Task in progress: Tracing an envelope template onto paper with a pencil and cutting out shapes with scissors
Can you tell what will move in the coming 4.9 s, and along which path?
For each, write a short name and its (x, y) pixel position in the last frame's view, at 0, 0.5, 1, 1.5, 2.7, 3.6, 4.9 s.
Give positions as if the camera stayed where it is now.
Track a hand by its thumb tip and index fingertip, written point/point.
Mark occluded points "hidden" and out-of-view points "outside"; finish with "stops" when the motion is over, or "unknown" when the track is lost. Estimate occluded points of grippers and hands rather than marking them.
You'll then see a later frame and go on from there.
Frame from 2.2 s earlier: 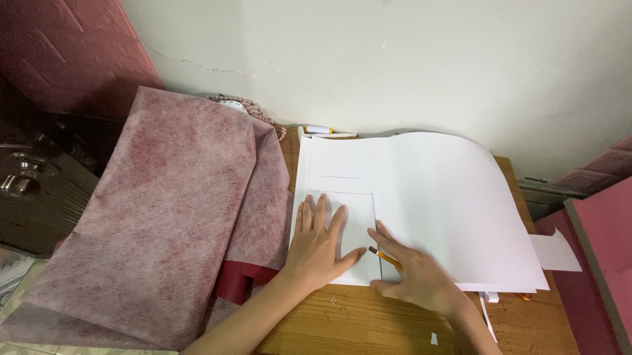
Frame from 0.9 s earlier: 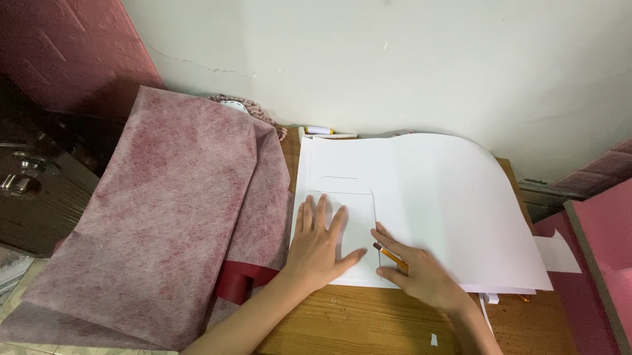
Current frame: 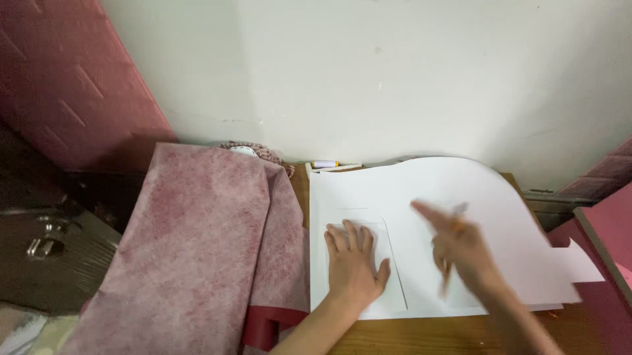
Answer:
orange pencil: (451, 251) (425, 180) (359, 192) (346, 186) (344, 186) (346, 183) (348, 178)
right hand: (434, 220)/(414, 209) (444, 162)/(408, 178) (324, 188)/(333, 201) (319, 193)/(339, 205) (320, 194)/(339, 206) (324, 190)/(342, 201) (326, 187)/(343, 199)

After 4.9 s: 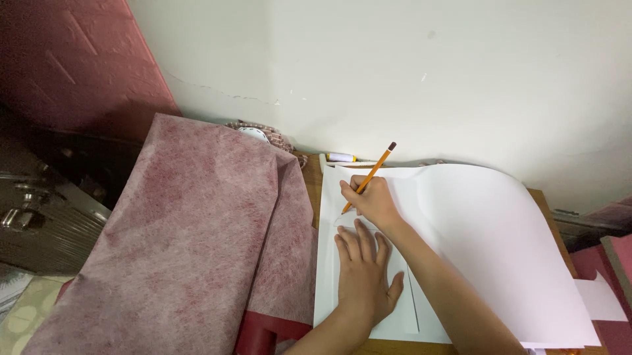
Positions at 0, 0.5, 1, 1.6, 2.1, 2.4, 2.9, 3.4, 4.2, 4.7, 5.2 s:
orange pencil: (369, 177) (375, 177) (381, 177) (386, 178) (386, 181) (382, 179) (390, 179) (400, 180) (407, 182) (410, 184) (413, 185)
left hand: (401, 275)/(376, 236) (400, 274)/(376, 236) (400, 275)/(378, 235) (401, 275)/(378, 235) (402, 275)/(379, 232) (401, 275)/(379, 233) (401, 275)/(379, 234) (401, 275)/(380, 233) (401, 276)/(390, 234) stops
right hand: (343, 184)/(361, 200) (349, 183)/(365, 200) (354, 182)/(370, 199) (360, 182)/(376, 200) (358, 182)/(372, 201) (357, 183)/(373, 199) (364, 184)/(381, 200) (374, 185)/(391, 201) (380, 186)/(398, 204) (383, 188)/(401, 205) (386, 188)/(404, 206)

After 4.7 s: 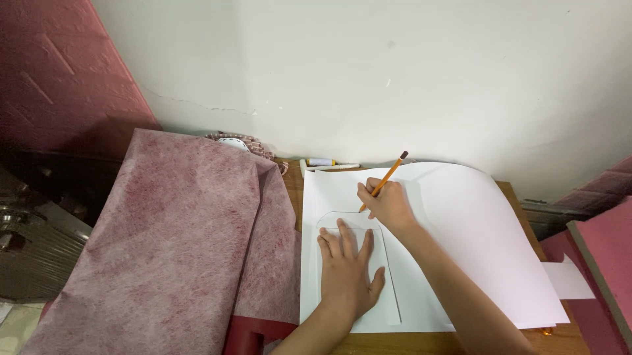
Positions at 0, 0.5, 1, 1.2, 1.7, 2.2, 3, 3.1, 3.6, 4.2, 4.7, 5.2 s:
orange pencil: (384, 181) (387, 182) (392, 185) (394, 185) (394, 189) (396, 193) (406, 205) (407, 206) (409, 212) (407, 218) (407, 221) (422, 223)
right hand: (360, 187)/(377, 201) (362, 187)/(380, 203) (368, 188)/(386, 204) (370, 188)/(387, 204) (371, 190)/(387, 208) (374, 193)/(388, 211) (382, 201)/(396, 220) (382, 202)/(397, 221) (385, 205)/(399, 225) (387, 210)/(403, 229) (389, 215)/(402, 235) (398, 211)/(397, 234)

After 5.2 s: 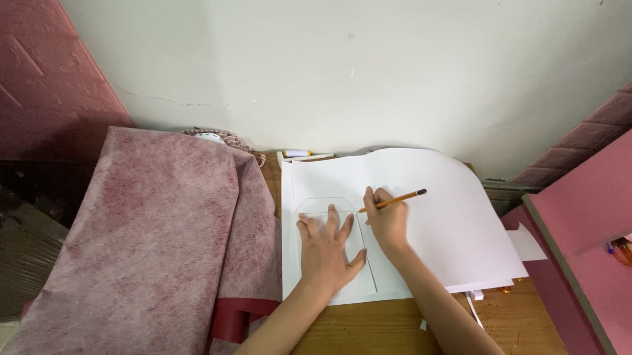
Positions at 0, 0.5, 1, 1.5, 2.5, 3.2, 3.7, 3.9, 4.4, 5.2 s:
orange pencil: (392, 201) (384, 201) (384, 205) (380, 191) (395, 212) (387, 224) (397, 256) (402, 269) (409, 290) (480, 323)
left hand: (365, 250)/(349, 217) (363, 252)/(349, 216) (363, 252)/(350, 216) (362, 252)/(350, 216) (363, 252)/(350, 216) (363, 253)/(350, 216) (363, 252)/(350, 216) (364, 252)/(350, 213) (363, 252)/(349, 214) (383, 306)/(351, 250)
right hand: (370, 191)/(371, 213) (366, 193)/(371, 215) (366, 199)/(374, 220) (364, 193)/(370, 213) (368, 202)/(373, 223) (368, 214)/(376, 235) (375, 241)/(383, 265) (377, 251)/(392, 274) (380, 269)/(397, 292) (500, 293)/(488, 314)

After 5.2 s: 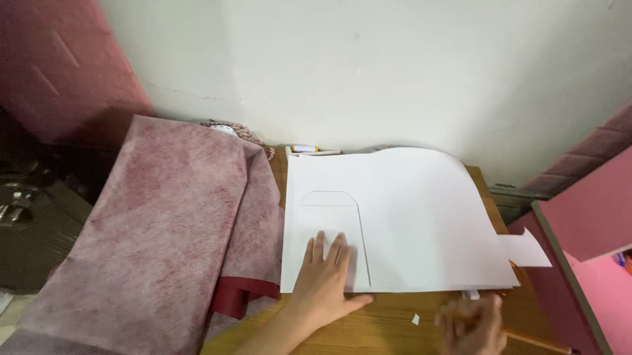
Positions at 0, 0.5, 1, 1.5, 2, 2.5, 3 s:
orange pencil: (472, 321) (487, 337) (485, 336) (480, 336) (457, 329) stops
white envelope template: (331, 241) (330, 243) (306, 198) (152, 174) (180, 210) stops
left hand: (376, 297)/(350, 242) (372, 294)/(347, 253) (274, 214)/(276, 208) (150, 223)/(159, 223) (226, 191)/(238, 180) (330, 196)/(281, 164) (327, 199)/(283, 171)
right hand: (494, 293)/(481, 314) (490, 307)/(473, 336) (487, 307)/(473, 335) (487, 311)/(472, 335) (486, 311)/(472, 332) (479, 310)/(466, 330) (485, 315)/(466, 330)

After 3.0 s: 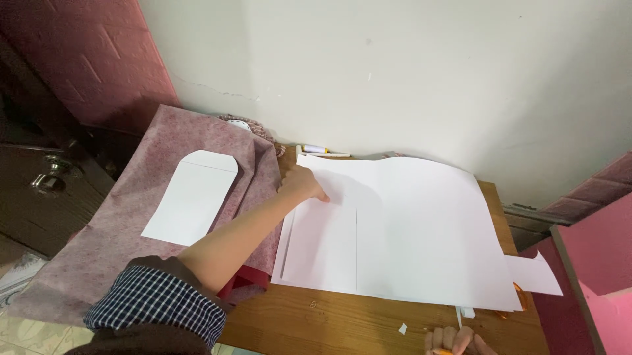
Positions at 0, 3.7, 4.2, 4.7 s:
orange pencil: (444, 352) (528, 322) (564, 352) outside
large white paper sheet: (393, 229) hidden hidden (200, 247)
folded stack of white paper: hidden (457, 246) (460, 247) (549, 237)
right hand: (481, 340)/(458, 353) (485, 317)/(494, 351) (507, 329)/(520, 331) (600, 329)/(596, 333)

